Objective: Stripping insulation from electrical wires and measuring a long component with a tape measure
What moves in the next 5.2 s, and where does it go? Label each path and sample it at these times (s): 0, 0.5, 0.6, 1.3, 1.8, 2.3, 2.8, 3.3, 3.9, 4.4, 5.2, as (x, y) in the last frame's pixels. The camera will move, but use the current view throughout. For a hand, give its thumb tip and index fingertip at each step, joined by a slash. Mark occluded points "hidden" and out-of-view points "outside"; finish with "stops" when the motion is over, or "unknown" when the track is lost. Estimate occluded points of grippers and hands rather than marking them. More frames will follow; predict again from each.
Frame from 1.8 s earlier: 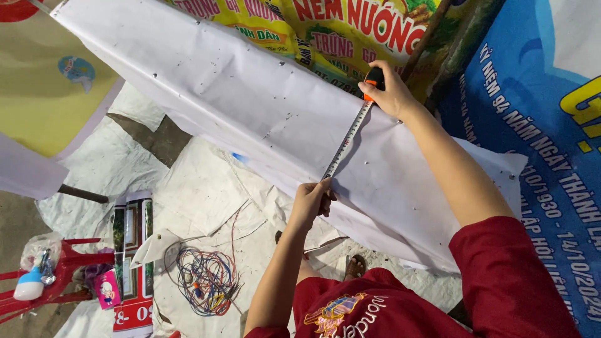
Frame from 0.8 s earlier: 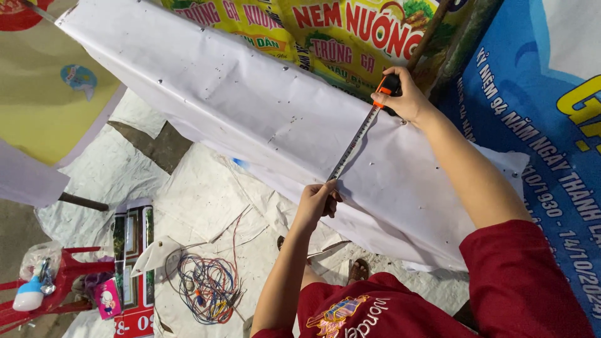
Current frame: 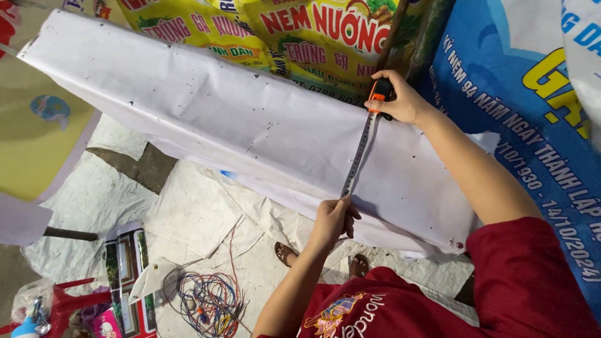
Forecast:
orange and black tape measure: (380, 93) (398, 97) (400, 99) (441, 112) (488, 114) (499, 116) (385, 183) (341, 213) (209, 193) (157, 191) (163, 141)
left hand: (349, 197)/(358, 215) (359, 201)/(368, 219) (363, 203)/(372, 221) (389, 219)/(398, 237) (411, 237)/(416, 260) (412, 246)/(407, 277) (384, 221)/(369, 193) (328, 225)/(320, 210) (185, 209)/(181, 196) (135, 200)/(136, 196) (138, 151)/(147, 143)
right hand: (365, 104)/(374, 78) (382, 108)/(389, 82) (385, 109)/(391, 83) (422, 124)/(432, 94) (470, 124)/(480, 95) (490, 118)/(494, 95) (385, 179)/(374, 161) (345, 221)/(340, 206) (212, 196)/(224, 197) (155, 191)/(170, 199) (156, 144)/(173, 149)

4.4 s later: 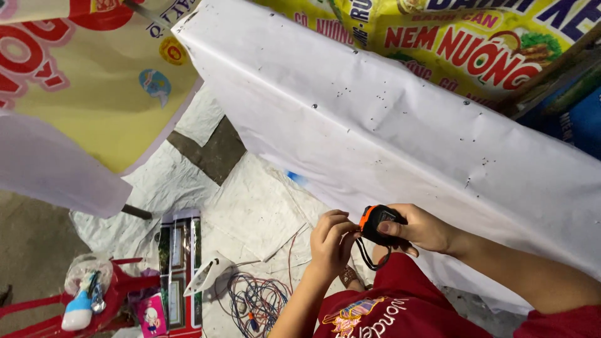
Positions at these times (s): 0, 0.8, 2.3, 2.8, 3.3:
orange and black tape measure: (381, 224) (364, 162) (390, 51) (381, 68) (379, 85)
left hand: (361, 231)/(357, 226) (336, 169)/(341, 161) (189, 6)/(186, 3) (203, 13)/(200, 8) (203, 25)/(200, 29)
right hand: (377, 223)/(381, 233) (357, 165)/(363, 170) (408, 97)/(418, 77) (397, 107)/(410, 89) (371, 94)/(387, 79)

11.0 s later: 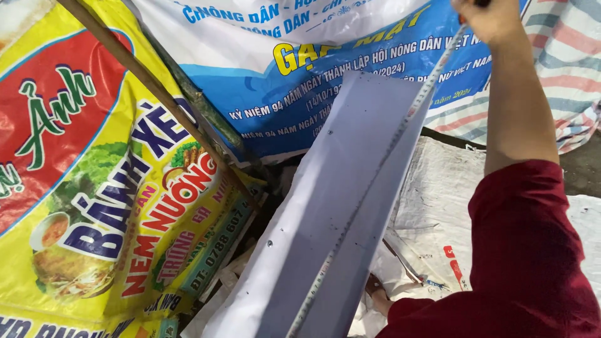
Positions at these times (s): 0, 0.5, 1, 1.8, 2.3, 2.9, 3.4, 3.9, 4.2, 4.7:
orange and black tape measure: (477, 3) (414, 21) (299, 165) outside outside outside outside outside outside outside
right hand: outside/(466, 1) (399, 27)/(405, 10) (284, 178)/(280, 157) outside outside outside outside outside outside outside

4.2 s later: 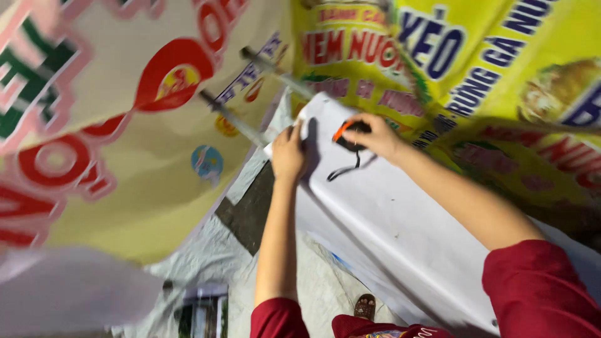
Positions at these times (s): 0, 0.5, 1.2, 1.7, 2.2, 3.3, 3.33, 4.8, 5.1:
orange and black tape measure: (351, 135) (542, 286) outside outside outside outside outside outside outside
left hand: (305, 144)/(299, 123) (301, 145)/(297, 137) outside outside outside outside outside outside outside
right hand: (342, 136)/(346, 123) (529, 286)/(525, 265) outside outside outside outside outside outside outside

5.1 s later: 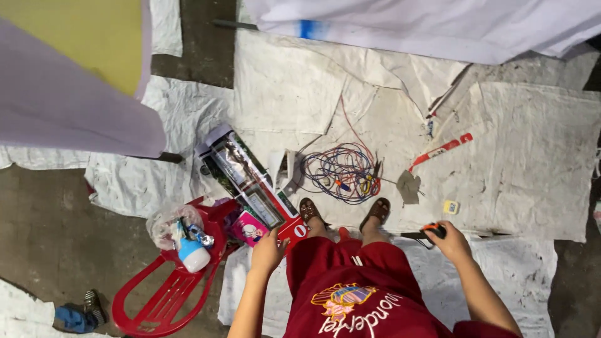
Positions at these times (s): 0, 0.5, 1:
orange and black tape measure: (435, 231) (421, 173) (391, 167)
left hand: (289, 240)/(280, 229) (321, 208)/(314, 201) (345, 176)/(347, 176)
right hand: (425, 232)/(437, 223) (414, 173)/(424, 171) (387, 168)/(390, 159)

